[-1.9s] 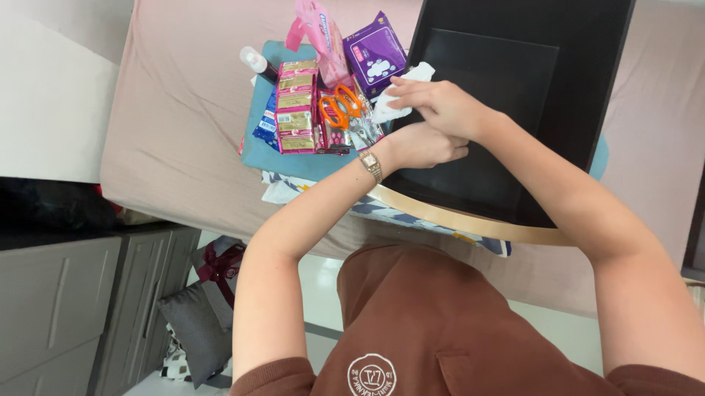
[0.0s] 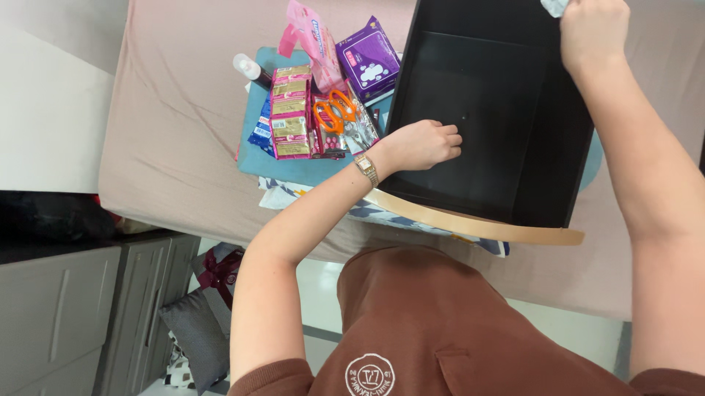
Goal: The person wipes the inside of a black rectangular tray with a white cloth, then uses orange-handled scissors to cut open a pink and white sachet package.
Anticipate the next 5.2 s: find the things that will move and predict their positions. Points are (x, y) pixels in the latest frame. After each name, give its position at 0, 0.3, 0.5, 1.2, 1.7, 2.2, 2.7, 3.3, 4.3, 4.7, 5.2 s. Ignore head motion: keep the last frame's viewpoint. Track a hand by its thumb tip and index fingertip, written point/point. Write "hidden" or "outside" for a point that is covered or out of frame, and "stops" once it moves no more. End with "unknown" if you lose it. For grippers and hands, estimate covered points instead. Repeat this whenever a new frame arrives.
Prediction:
white cloth wipe: hidden (522, 36) (525, 61) (473, 45) (422, 111) (407, 181) (450, 199) (518, 198) (440, 108) (495, 60) (451, 41)
left hand: (441, 155)/(446, 154) (440, 156)/(446, 154) (441, 155)/(446, 154) (443, 157)/(447, 155) (450, 149)/(458, 146) (449, 151)/(455, 148) (444, 148)/(451, 146) (440, 148)/(447, 146) (451, 148)/(459, 143) (449, 154)/(451, 153) (450, 157)/(452, 154)

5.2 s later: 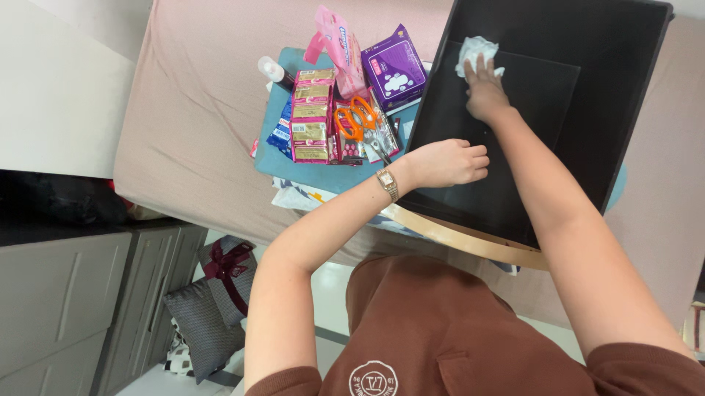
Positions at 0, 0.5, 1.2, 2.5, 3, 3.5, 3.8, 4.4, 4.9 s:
white cloth wipe: (477, 56) (443, 97) (528, 78) (413, 198) (416, 200) (504, 133) (560, 86) (517, 70) (452, 67)
left hand: (469, 174)/(471, 171) (471, 171)/(475, 169) (466, 169)/(467, 168) (464, 165)/(469, 162) (464, 164)/(470, 162) (465, 158)/(471, 155) (461, 147)/(471, 138) (466, 141)/(498, 116) (472, 143)/(504, 120)
right hand: (465, 88)/(459, 45) (461, 120)/(426, 100) (508, 108)/(509, 78) (414, 203)/(403, 194) (409, 213)/(398, 201) (508, 144)/(505, 132) (524, 108)/(554, 63) (474, 92)/(508, 38) (430, 93)/(431, 45)

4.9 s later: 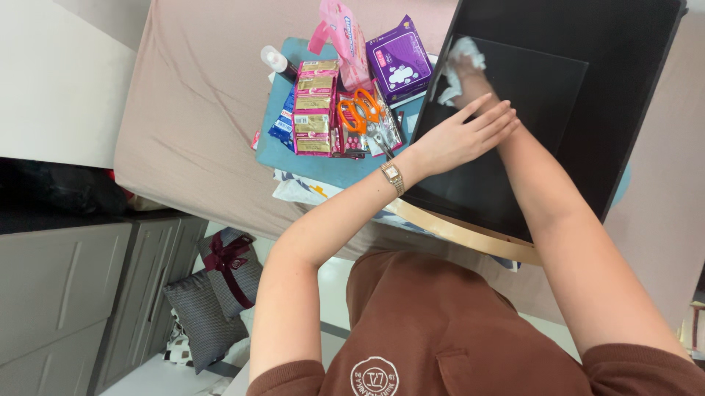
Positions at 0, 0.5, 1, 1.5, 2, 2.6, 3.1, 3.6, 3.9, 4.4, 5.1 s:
white cloth wipe: (463, 62) (433, 119) (425, 186) (485, 212) (521, 172) (576, 134) (637, 136) (614, 123) (571, 111) (614, 127) (589, 107)
left hand: (482, 141)/(516, 118) (481, 145)/(517, 123) (482, 147)/(516, 129) (478, 149)/(509, 130) (474, 149)/(501, 135) (529, 128)/(529, 126) (560, 116)/(578, 100) (570, 87)/(570, 82) (569, 80)/(565, 61) (587, 123)/(605, 73) (572, 102)/(577, 97)
right hand: (439, 88)/(442, 38) (434, 137)/(433, 108) (429, 183)/(419, 170) (483, 227)/(466, 218) (529, 177)/(508, 159) (615, 122)/(615, 107) (693, 133)/(697, 132) (678, 132)/(689, 140) (644, 135)/(693, 80) (634, 115)/(634, 111) (591, 122)/(636, 83)

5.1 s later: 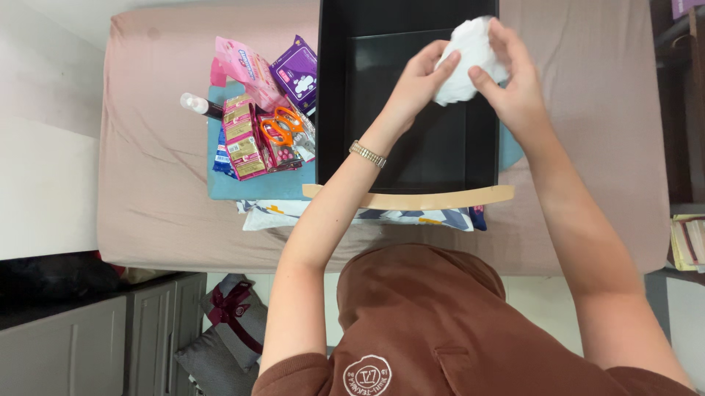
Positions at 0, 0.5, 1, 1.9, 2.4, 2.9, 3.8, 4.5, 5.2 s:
white cloth wipe: (469, 61) (484, 74) (487, 82) (437, 99) (287, 146) (337, 182) hidden hidden hidden
orange-handled scissors: (292, 135) (292, 135) (292, 135) (292, 135) (292, 135) (292, 135) (292, 135) (292, 135) (311, 129)
left hand: (457, 61)/(463, 55) (469, 78)/(466, 53) (467, 67)/(473, 64) (434, 96)/(433, 83) (279, 157)/(271, 146) (326, 190)/(337, 173) (353, 208)/(350, 189) (330, 181)/(345, 166) (310, 141)/(311, 117)
right hand: (471, 72)/(491, 28) (481, 70)/(482, 54) (498, 85)/(484, 66) (444, 90)/(446, 84) (457, 88)/(450, 88) (413, 122)/(411, 120) (416, 121)/(412, 118) (418, 124)/(414, 118) (397, 144)/(379, 107)

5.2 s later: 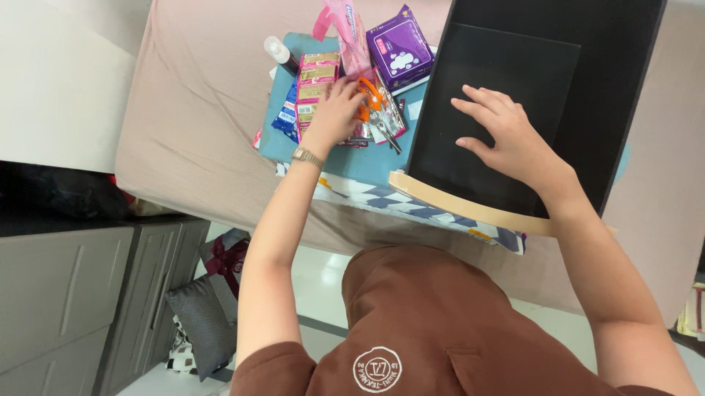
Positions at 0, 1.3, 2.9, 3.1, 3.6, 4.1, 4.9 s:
orange-handled scissors: (372, 109) (371, 52) (523, 88) (521, 89) (520, 88) (553, 74) (546, 85)
pink and white Dove sachet strip: (386, 112) (386, 112) (379, 109) (378, 108) (370, 55) (454, 19) (445, 45)
left hand: (356, 120)/(365, 96) (373, 76)/(361, 39) (368, 104)/(361, 99) (363, 106)/(359, 95) (339, 33)/(339, 12) outside (387, 9)/outside
right hand: (460, 146)/(455, 104) (460, 108)/(458, 91) (505, 127)/(518, 85) (503, 128)/(518, 85) (499, 127)/(505, 87) (535, 85)/(525, 76) (506, 95)/(516, 77)

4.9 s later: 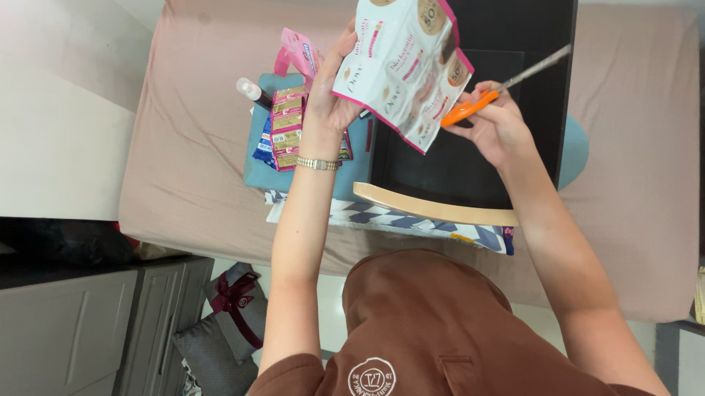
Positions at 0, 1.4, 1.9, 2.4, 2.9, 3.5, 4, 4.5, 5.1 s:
orange-handled scissors: (498, 90) (528, 37) (518, 35) (530, 76) (504, 145) (493, 154) (499, 152) (493, 148) (490, 149)
pink and white Dove sachet strip: (403, 66) (412, 69) (421, 87) (401, 81) (407, 69) (406, 63) (427, 62) (433, 65) (434, 68)
left hand: (349, 40)/(367, 13) (337, 64)/(311, 33) (429, 67)/(409, 49) (413, 48)/(411, 34) (398, 33)/(402, 16) (392, 29)/(396, 13) (415, 25)/(422, 9) (420, 32)/(426, 17) (421, 35)/(427, 20)
right hand: (473, 102)/(480, 85) (492, 53)/(505, 25) (482, 61)/(495, 30) (505, 106)/(519, 72) (494, 167)/(496, 147) (486, 173)/(478, 149) (494, 171)/(479, 149) (489, 170)/(474, 147) (480, 168)/(475, 153)

